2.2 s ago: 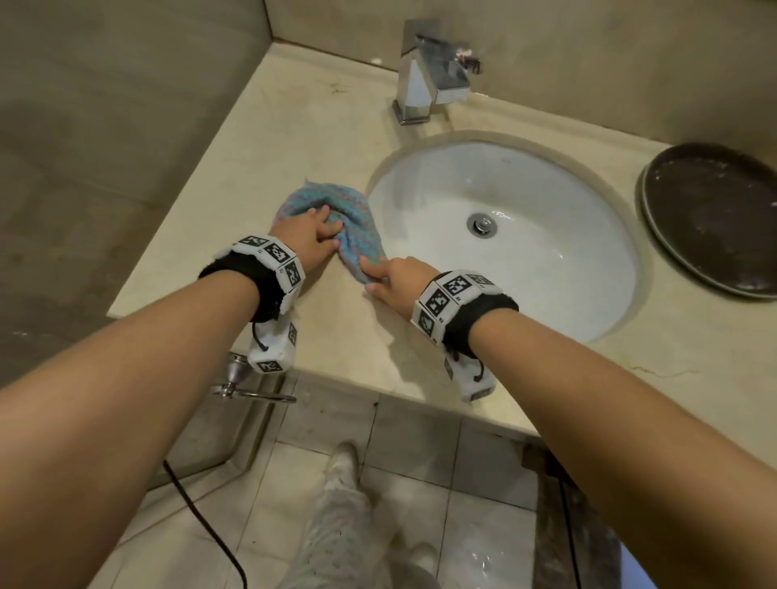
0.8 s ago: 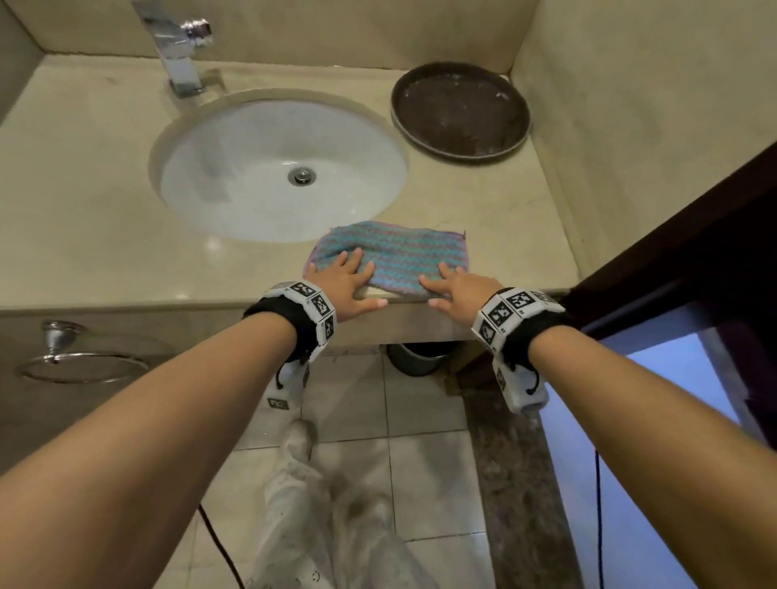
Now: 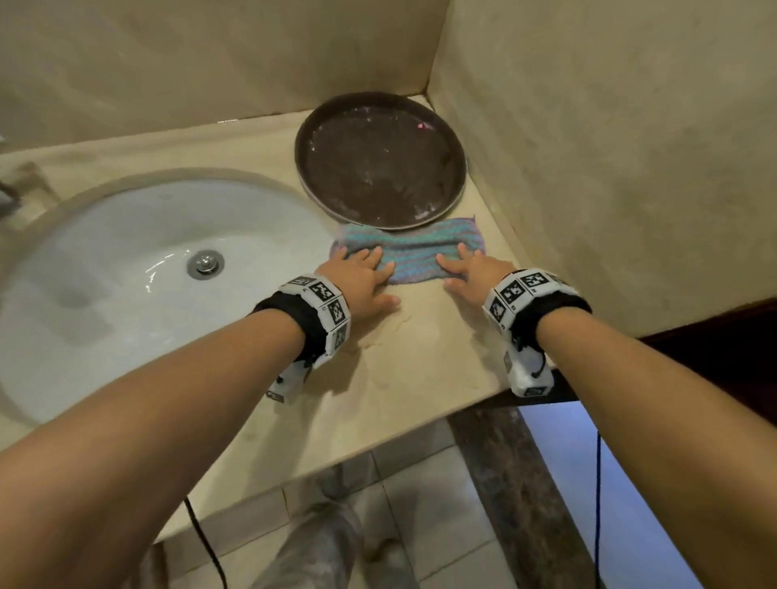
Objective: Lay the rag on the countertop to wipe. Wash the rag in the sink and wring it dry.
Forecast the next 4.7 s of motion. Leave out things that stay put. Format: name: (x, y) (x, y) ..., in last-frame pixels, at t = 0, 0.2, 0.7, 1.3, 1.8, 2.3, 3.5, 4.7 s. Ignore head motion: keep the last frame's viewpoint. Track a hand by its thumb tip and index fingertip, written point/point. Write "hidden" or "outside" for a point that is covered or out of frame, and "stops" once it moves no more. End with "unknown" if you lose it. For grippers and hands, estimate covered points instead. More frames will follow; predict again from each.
blue and pink striped rag: (410, 249) (432, 244) (461, 279) (454, 375) (472, 354) (456, 285) (196, 148) (114, 160)
left hand: (399, 295)/(393, 260) (421, 299)/(416, 268) (448, 341)/(446, 302) (446, 455)/(438, 400) (465, 429)/(458, 383) (426, 322)/(439, 307) (155, 177)/(167, 154) (125, 208)/(87, 161)
right hand: (444, 281)/(437, 256) (457, 277)/(460, 246) (481, 324)/(493, 289) (483, 424)/(486, 377) (492, 384)/(506, 367) (481, 327)/(489, 307) (243, 158)/(242, 149) (157, 177)/(152, 149)

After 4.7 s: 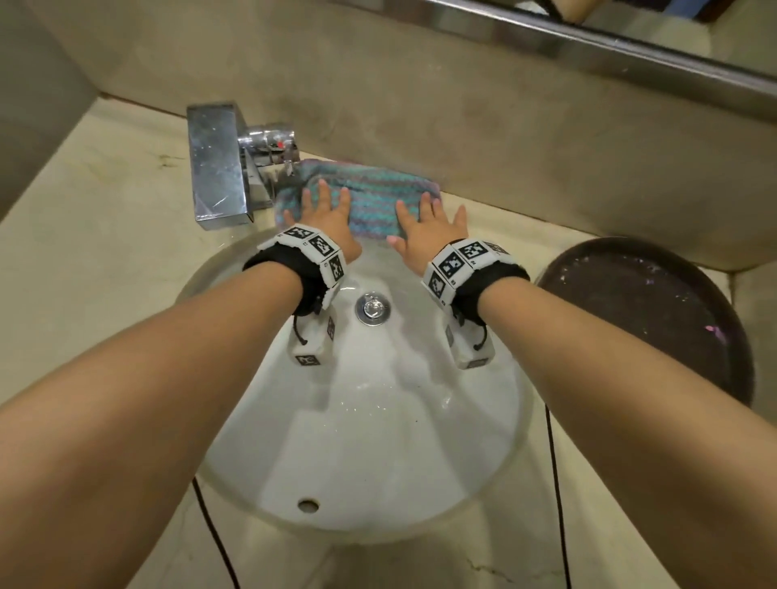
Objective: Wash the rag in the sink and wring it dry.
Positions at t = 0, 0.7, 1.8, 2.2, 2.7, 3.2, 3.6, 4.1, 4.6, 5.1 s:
blue and pink striped rag: (365, 199) (473, 222) (389, 307) (258, 295) (241, 301) (247, 306) (257, 293) (264, 298) (258, 293) (250, 296)
left hand: (348, 247)/(344, 187) (433, 273)/(461, 227) (364, 312)/(363, 269) (257, 291)/(260, 282) (230, 292)/(237, 280) (225, 290)/(238, 280) (240, 274)/(251, 258) (243, 272)/(258, 239) (238, 257)/(249, 252) (250, 276)/(237, 263)
right hand: (392, 234)/(401, 199) (506, 263)/(520, 226) (407, 266)/(387, 262) (287, 221)/(270, 179) (306, 187)/(291, 158) (286, 259)/(293, 257) (274, 246)/(284, 251) (259, 254)/(241, 255) (280, 272)/(286, 254) (262, 238)/(262, 234)

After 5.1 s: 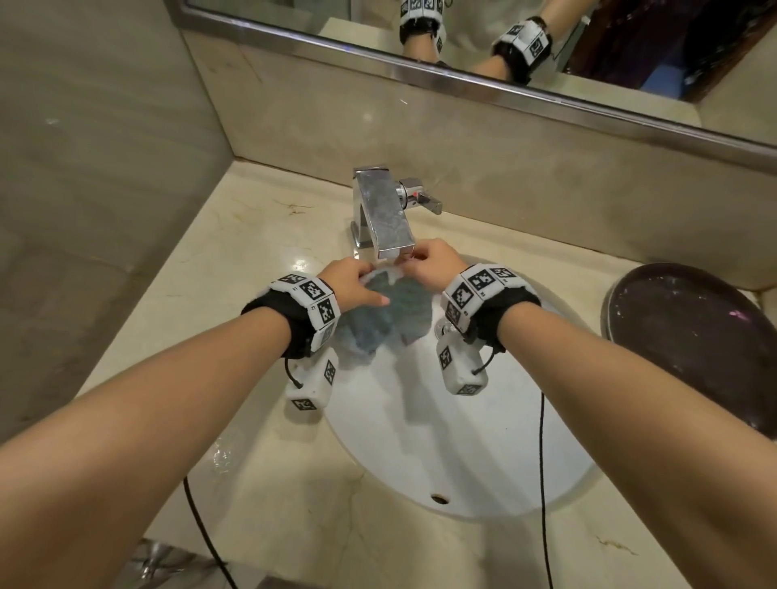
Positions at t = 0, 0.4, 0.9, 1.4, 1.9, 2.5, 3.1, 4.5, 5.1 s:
left hand: (391, 297)/(375, 287) (385, 288)/(372, 287) (384, 283)/(380, 266) (387, 275)/(382, 270) (395, 296)/(383, 265) (383, 295)/(370, 282) (378, 268)/(381, 262) (375, 276)/(376, 275) (392, 285)/(382, 277)
right hand: (400, 266)/(394, 264) (384, 281)/(390, 276) (416, 272)/(422, 268) (425, 297)/(411, 283) (396, 289)/(388, 274) (402, 278)/(395, 267) (421, 290)/(423, 296) (411, 283)/(409, 280) (393, 279)/(392, 250)

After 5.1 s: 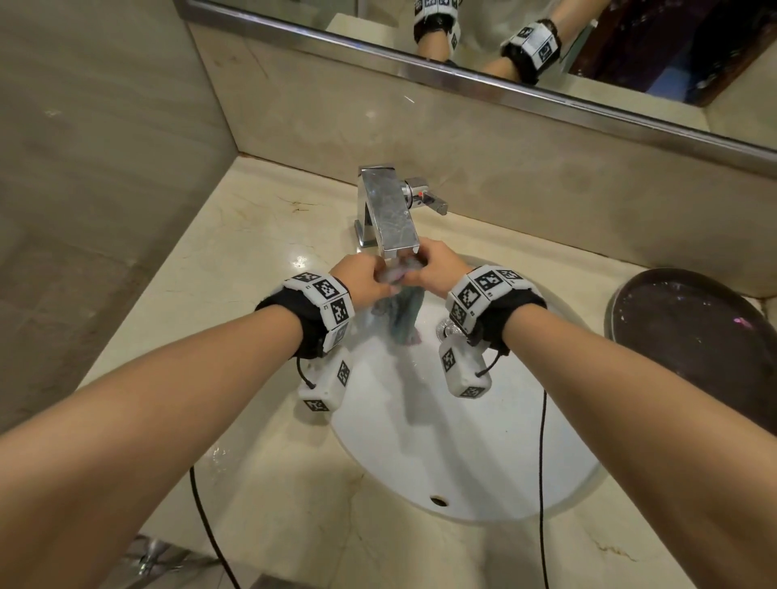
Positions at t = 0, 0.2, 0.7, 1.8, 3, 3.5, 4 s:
left hand: (395, 285)/(385, 277) (387, 270)/(381, 268) (384, 274)/(383, 263) (372, 297)/(373, 294) (382, 284)/(381, 287) (387, 301)/(375, 285) (382, 285)/(384, 277)
right hand: (397, 279)/(396, 250) (421, 291)/(417, 279) (395, 281)/(396, 261) (406, 279)/(401, 274) (404, 297)/(400, 281) (403, 277)/(393, 271) (421, 308)/(424, 300)

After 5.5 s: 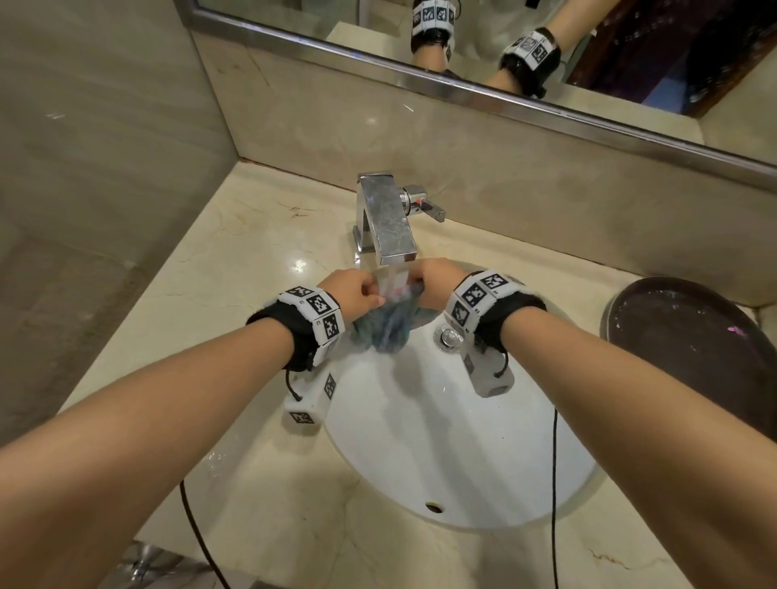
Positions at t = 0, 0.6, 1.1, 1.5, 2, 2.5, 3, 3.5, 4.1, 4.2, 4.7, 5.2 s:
left hand: (382, 296)/(374, 297) (389, 319)/(382, 294) (359, 289)/(378, 288) (378, 279)/(376, 275) (374, 303)/(370, 290) (379, 294)/(371, 287) (383, 309)/(376, 298) (361, 281)/(358, 284) (371, 281)/(378, 276) (371, 279)/(380, 279) (379, 284)/(371, 278) (370, 295)/(364, 278)
right hand: (419, 292)/(410, 290) (404, 285)/(396, 287) (423, 298)/(421, 297) (395, 288)/(394, 269) (400, 282)/(398, 277) (403, 309)/(408, 296) (398, 279)/(391, 268) (416, 287)/(416, 290) (407, 310)/(403, 290) (406, 311)/(406, 308) (390, 300)/(392, 269) (411, 286)/(405, 282)

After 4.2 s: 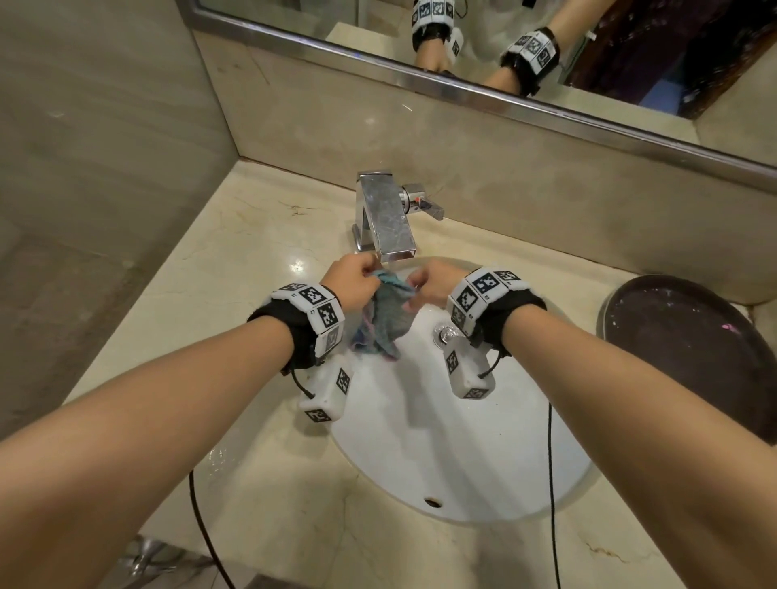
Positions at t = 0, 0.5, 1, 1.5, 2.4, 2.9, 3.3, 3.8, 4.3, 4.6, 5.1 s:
blue and pink striped rag: (384, 312) (386, 314) (382, 314) (398, 310) (397, 313) (406, 313) (403, 315) (399, 309) (387, 305) (399, 317) (391, 304)
left hand: (371, 276)/(379, 276) (378, 282)/(370, 275) (370, 293)/(364, 275) (379, 277)/(372, 283) (364, 282)/(360, 280) (380, 288)/(374, 285) (358, 292)/(370, 288) (377, 290)/(376, 280) (361, 304)/(363, 297) (387, 301)/(382, 271) (379, 276)/(376, 294)
right hand: (405, 308)/(406, 305) (390, 297)/(392, 267) (411, 283)/(404, 280) (423, 314)/(424, 302) (406, 294)/(408, 285) (393, 296)/(392, 289) (412, 301)/(412, 295) (400, 290)/(400, 283) (408, 287)/(398, 286) (393, 293)/(382, 277) (408, 289)/(410, 289)

